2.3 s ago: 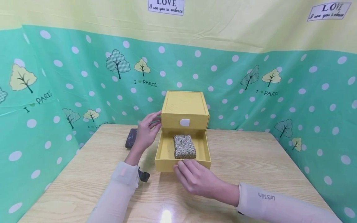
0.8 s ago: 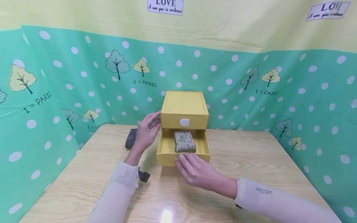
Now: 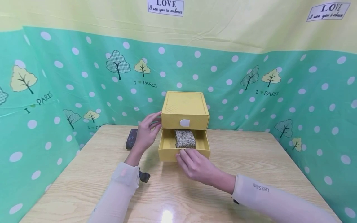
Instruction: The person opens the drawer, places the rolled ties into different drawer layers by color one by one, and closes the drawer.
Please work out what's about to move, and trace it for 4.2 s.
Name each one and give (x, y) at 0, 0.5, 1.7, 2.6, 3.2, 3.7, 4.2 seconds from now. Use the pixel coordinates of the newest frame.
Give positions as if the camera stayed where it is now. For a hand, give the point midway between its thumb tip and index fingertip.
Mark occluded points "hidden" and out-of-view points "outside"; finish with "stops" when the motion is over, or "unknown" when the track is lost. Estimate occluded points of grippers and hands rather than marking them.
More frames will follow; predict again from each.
yellow drawer with white tab: (184, 150) (184, 148) (184, 143) (184, 139) (184, 138) stops
right hand: (178, 157) (178, 154) (179, 145) (177, 141) (176, 141) (177, 139) (178, 137)

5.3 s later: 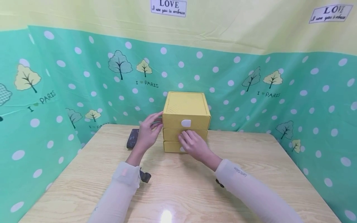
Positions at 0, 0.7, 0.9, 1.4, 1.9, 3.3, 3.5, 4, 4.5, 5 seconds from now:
left hand: (160, 119) (160, 119) (160, 119) (161, 119) (159, 119) (184, 153) stops
right hand: (179, 137) (184, 123) (191, 115) (204, 114) stops

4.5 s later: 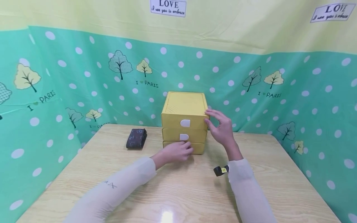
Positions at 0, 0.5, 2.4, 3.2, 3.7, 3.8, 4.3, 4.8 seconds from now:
yellow drawer with white tab: (184, 148) (184, 149) (184, 151) (184, 153) (184, 154) (184, 155) (184, 157) (184, 159)
left hand: (184, 153) (184, 153) (184, 158) (185, 162) (184, 165) (184, 166) (184, 169) (185, 173)

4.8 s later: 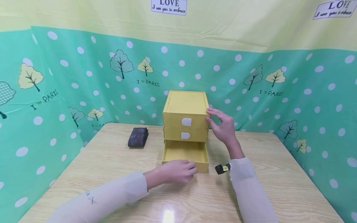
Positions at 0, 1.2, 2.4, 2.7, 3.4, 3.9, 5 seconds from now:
left hand: (186, 172) (186, 181) (184, 189) (183, 190) (169, 181) (153, 162) (139, 142)

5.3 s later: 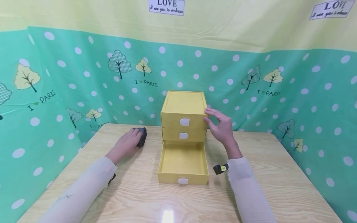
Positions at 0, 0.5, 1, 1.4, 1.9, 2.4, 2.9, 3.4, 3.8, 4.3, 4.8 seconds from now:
dark floral rolled tie: (139, 137) (140, 136) (141, 135) (141, 134) (139, 130) (137, 125) (141, 126) (148, 132) (156, 137) (170, 141) (181, 145)
left hand: (137, 140) (138, 141) (138, 140) (137, 137) (135, 132) (133, 128) (135, 131) (140, 137) (146, 143) (163, 147) (176, 151)

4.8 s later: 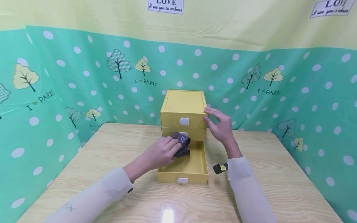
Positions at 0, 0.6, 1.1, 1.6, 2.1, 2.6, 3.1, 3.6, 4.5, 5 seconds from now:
dark floral rolled tie: (180, 145) (184, 152) (185, 153) stops
left hand: (175, 151) (180, 156) (182, 156) (185, 160) (186, 162) (184, 161) (182, 163) (185, 175) (186, 189) (183, 189)

